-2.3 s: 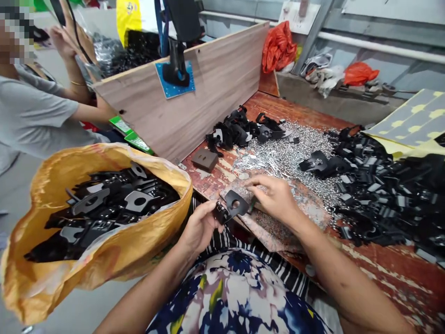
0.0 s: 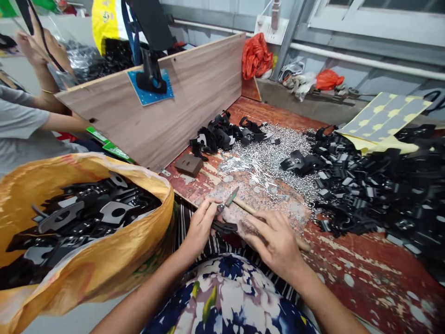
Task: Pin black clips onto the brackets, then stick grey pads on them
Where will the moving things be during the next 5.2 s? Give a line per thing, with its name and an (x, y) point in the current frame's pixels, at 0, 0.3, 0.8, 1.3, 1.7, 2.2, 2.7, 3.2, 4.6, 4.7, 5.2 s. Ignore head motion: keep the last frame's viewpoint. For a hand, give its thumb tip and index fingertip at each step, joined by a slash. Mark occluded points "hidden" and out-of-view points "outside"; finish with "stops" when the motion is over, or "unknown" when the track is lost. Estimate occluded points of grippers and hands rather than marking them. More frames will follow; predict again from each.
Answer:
black bracket with round hole: (224, 224) (281, 193) hidden hidden hidden hidden hidden hidden hidden hidden hidden
black bracket with round hole: hidden hidden hidden (240, 189) (248, 200) (232, 207) (240, 210) (257, 219) (237, 199) (237, 198) (252, 213)
small black clip: hidden hidden hidden hidden hidden (328, 182) (283, 219) (288, 210) (235, 208) (238, 209) (244, 222)
left hand: (219, 204)/(224, 206) (232, 204)/(234, 202) (231, 201)/(230, 205) (242, 198)/(237, 191) (251, 206)/(241, 204) (230, 215)/(224, 210) (236, 215)/(231, 212) (254, 225)/(250, 227) (239, 211)/(236, 214) (244, 217)/(240, 218) (255, 228)/(241, 238)
right hand: (249, 231)/(245, 217) (288, 202)/(279, 195) (262, 138)/(254, 132) (246, 201)/(239, 189) (327, 194)/(327, 188) (337, 189)/(328, 181) (293, 217)/(288, 218) (292, 213)/(281, 210) (262, 175)/(259, 178) (257, 195)/(257, 195) (255, 232)/(253, 236)

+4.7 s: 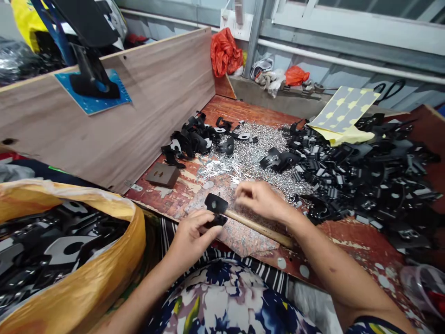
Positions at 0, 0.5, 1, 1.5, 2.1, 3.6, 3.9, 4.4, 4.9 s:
wooden-handled hammer: (249, 224) (249, 224) (249, 224) (249, 224) (249, 224) (239, 216) (242, 215) (244, 216) (244, 219)
black bracket with round hole: (216, 207) (232, 222) (231, 224) (221, 218) (221, 222) (192, 250) (204, 237) (203, 237) (226, 222)
small black clip: (218, 220) (224, 233) (223, 230) (209, 228) (216, 233) (187, 236) (202, 226) (201, 226) (217, 217)
thin metal pin: hidden hidden hidden (256, 186) (232, 219) hidden hidden hidden hidden
left hand: (224, 227)/(221, 229) (236, 238)/(223, 251) (228, 231)/(219, 243) (207, 214)/(212, 223) (213, 217)/(219, 224) (187, 232)/(192, 230) (203, 220)/(206, 227) (199, 220)/(205, 226) (206, 222)/(210, 212)
right hand: (238, 200)/(238, 200) (236, 244)/(234, 247) (256, 190)/(253, 194) (262, 188)/(258, 189) (239, 219)/(236, 221) (244, 225)/(248, 221) (256, 230)/(250, 216) (253, 233)/(244, 214) (245, 228)/(236, 230)

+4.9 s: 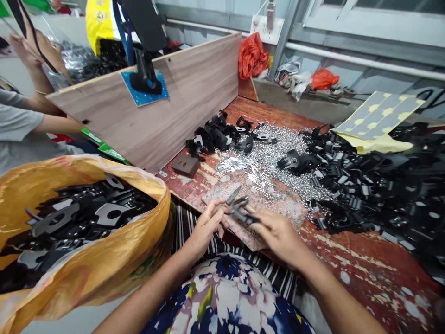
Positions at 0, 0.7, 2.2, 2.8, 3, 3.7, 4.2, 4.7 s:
black bracket with round hole: (245, 144) (245, 144) (237, 225) (255, 221) (259, 216) (245, 215) (244, 218) (248, 216)
small black clip: hidden hidden hidden (287, 212) (271, 228) (248, 224) stops
left hand: (224, 209)/(227, 203) (224, 215)/(224, 213) (245, 219)/(246, 218) (264, 231)/(258, 234) (274, 227)/(271, 229) (251, 223)/(249, 229) (251, 223)/(246, 230) (257, 226)/(248, 238)
right hand: (260, 220)/(251, 221) (247, 146)/(246, 148) (284, 211)/(284, 195) (291, 216)/(280, 210) (276, 218)/(264, 210) (273, 206)/(268, 205) (288, 201)/(284, 202) (262, 234)/(253, 220)

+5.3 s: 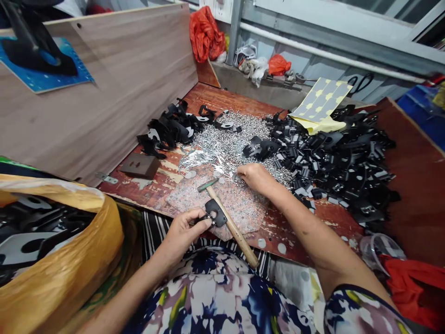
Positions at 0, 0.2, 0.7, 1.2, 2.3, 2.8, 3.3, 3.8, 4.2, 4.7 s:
wooden-handled hammer: (230, 224) (230, 224) (230, 224) (230, 224) (230, 224) (230, 224) (225, 217) (228, 206) (217, 218) (228, 203)
black bracket with round hole: (214, 214) (211, 214) (211, 204) (213, 213) (201, 202) (205, 199) (171, 228) (183, 219) (182, 221) (196, 222)
small black clip: (205, 219) (203, 218) (204, 214) (206, 218) (196, 217) (197, 217) (160, 218) (180, 209) (178, 210) (185, 205)
left hand: (211, 219)/(204, 230) (209, 219)/(203, 229) (211, 215)/(201, 227) (212, 213)/(205, 223) (196, 202)/(201, 208) (201, 202)/(199, 209) (161, 216)/(169, 212) (174, 204)/(181, 215) (173, 203)/(180, 213) (179, 200)/(189, 198)
right hand: (244, 175)/(240, 178) (245, 177)/(239, 180) (216, 225)/(205, 202) (245, 178)/(240, 182) (203, 210)/(201, 215) (204, 218)/(198, 224) (222, 222)/(228, 217) (235, 218)/(226, 199) (227, 221)/(217, 205) (205, 224)/(198, 214)

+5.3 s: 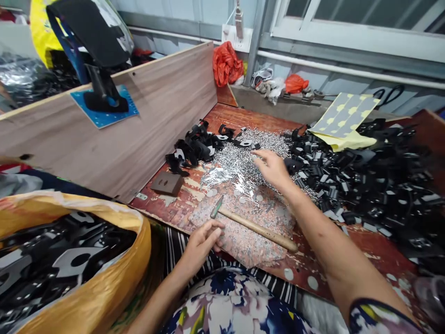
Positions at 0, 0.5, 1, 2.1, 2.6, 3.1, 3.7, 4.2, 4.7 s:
grey-faced bracket with round hole: (246, 143) (216, 173) (215, 207) (242, 228) (235, 225) (237, 228) (235, 220) (232, 225) (228, 224)
small black clip: hidden hidden hidden (240, 237) (230, 236) (231, 239) (236, 234) (225, 239) (218, 235)
left hand: (222, 228)/(224, 228) (203, 208)/(205, 198) (205, 215)/(212, 214) (241, 237)/(242, 241) (234, 238)/(231, 243) (235, 240)/(232, 244) (242, 239)/(237, 244) (235, 238)/(228, 249) (221, 230)/(217, 238)
right hand: (258, 156)/(253, 150) (234, 175)/(222, 177) unknown

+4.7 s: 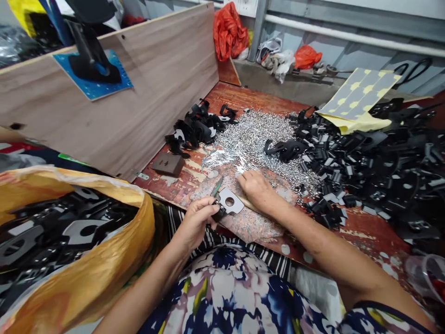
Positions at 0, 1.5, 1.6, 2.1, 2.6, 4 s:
grey-faced bracket with round hole: (229, 201) (229, 199) (230, 199) (224, 209) (204, 220) hidden
small black clip: (218, 212) (220, 214) (222, 213) (217, 211) (200, 208) hidden
left hand: (221, 207)/(218, 214) (222, 199)/(224, 205) (222, 200)/(225, 206) (224, 218)/(219, 213) (197, 207)/(202, 210) unknown
right hand: (236, 190)/(241, 186) (230, 208)/(226, 212) (230, 210)/(227, 213) (227, 216)/(225, 221) (253, 211)/(255, 209) (186, 151)/(178, 150)

